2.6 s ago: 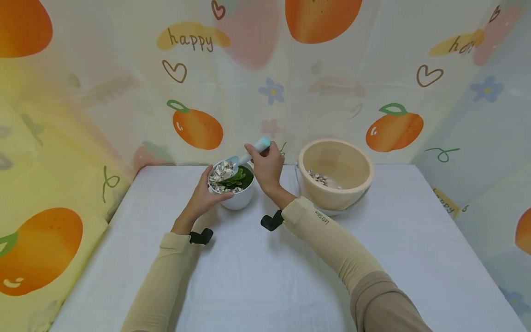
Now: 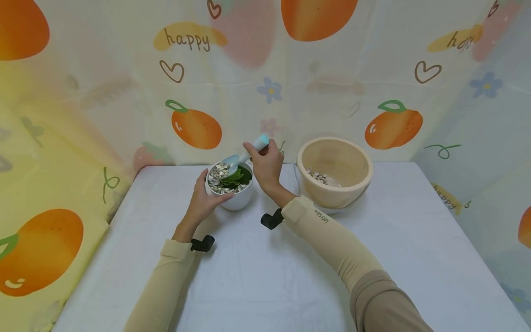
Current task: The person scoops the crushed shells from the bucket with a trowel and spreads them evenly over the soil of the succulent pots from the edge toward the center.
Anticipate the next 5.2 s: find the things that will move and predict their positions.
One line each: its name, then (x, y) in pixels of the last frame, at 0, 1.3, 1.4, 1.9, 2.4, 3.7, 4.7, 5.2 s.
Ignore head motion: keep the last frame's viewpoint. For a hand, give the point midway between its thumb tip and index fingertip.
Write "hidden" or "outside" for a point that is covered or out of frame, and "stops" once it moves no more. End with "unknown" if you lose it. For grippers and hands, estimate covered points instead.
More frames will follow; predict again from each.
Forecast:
light blue trowel: (242, 158) (243, 158) (242, 158) (240, 159) (241, 156) (242, 155) (260, 147) (276, 143)
right hand: (245, 146) (245, 147) (245, 147) (242, 149) (243, 146) (245, 144) (266, 135) (283, 128)

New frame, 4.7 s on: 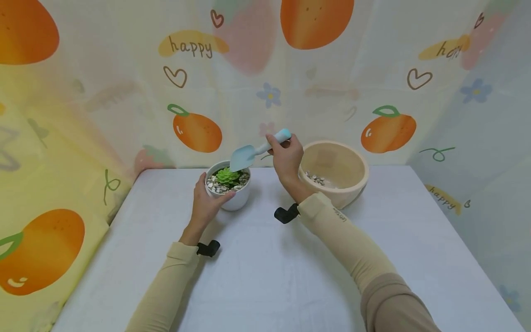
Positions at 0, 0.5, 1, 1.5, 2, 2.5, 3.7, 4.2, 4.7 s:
light blue trowel: (260, 149) (275, 145) (287, 142) (309, 141) (331, 138) (350, 139) (343, 159) (339, 162) (336, 164)
left hand: (216, 181) (215, 181) (215, 175) (226, 163) (244, 158) (262, 159) (291, 173) (296, 173) (300, 172)
right hand: (266, 137) (282, 131) (298, 127) (321, 125) (344, 122) (360, 122) (341, 144) (337, 149) (334, 152)

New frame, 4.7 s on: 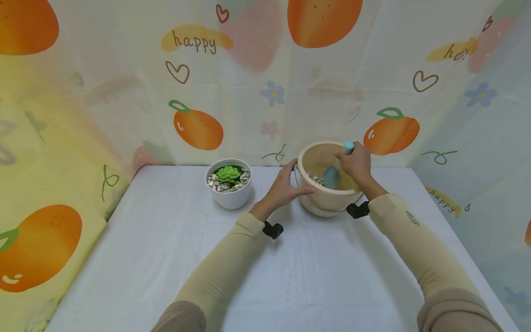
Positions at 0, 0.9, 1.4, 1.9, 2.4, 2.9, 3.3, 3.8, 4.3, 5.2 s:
light blue trowel: (339, 165) (328, 168) (332, 169) (336, 164) (338, 162) (347, 157) (350, 156) (349, 158) (350, 157) (349, 153)
right hand: (337, 152) (323, 159) (329, 158) (338, 150) (345, 146) (359, 140) (364, 138) stops

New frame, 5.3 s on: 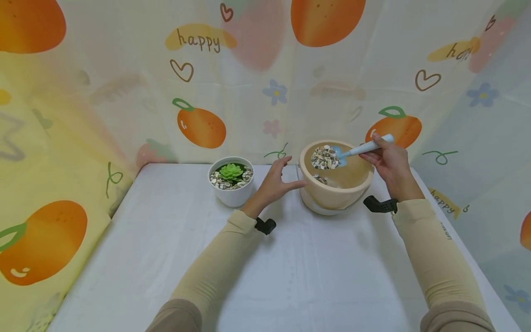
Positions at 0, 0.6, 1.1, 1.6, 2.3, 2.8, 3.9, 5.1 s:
light blue trowel: (352, 151) (349, 150) (343, 148) (333, 148) (317, 148) (306, 149) (280, 151) (257, 156)
left hand: (293, 169) (288, 166) (282, 164) unknown
right hand: (367, 134) (366, 132) (359, 130) (350, 131) (332, 132) (321, 132) (294, 135) (270, 140)

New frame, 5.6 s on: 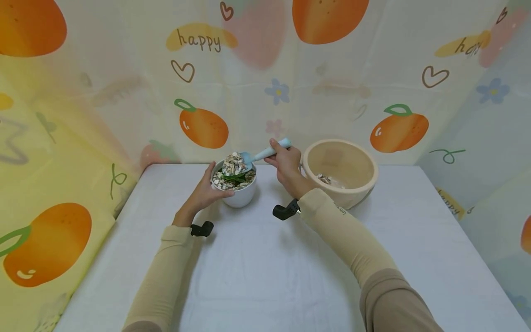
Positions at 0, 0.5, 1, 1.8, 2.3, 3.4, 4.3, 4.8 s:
light blue trowel: (257, 157) (256, 157) (254, 159) (256, 160) (255, 161) (248, 163) (259, 160) (255, 162)
right hand: (268, 141) (264, 144) (261, 147) (262, 148) (261, 148) (254, 151) (267, 148) (260, 149)

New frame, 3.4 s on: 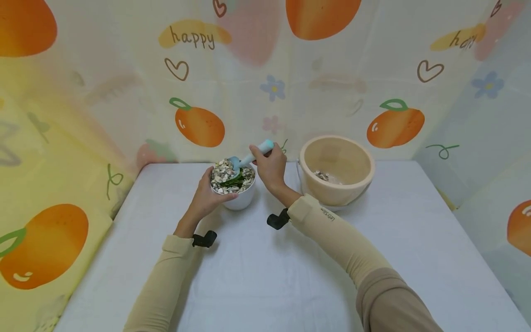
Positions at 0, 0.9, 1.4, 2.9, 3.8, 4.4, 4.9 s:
light blue trowel: (245, 161) (255, 158) (251, 159) (256, 155) (250, 159) stops
right hand: (250, 149) (263, 145) (256, 147) (262, 143) (254, 146) (250, 147) (252, 144)

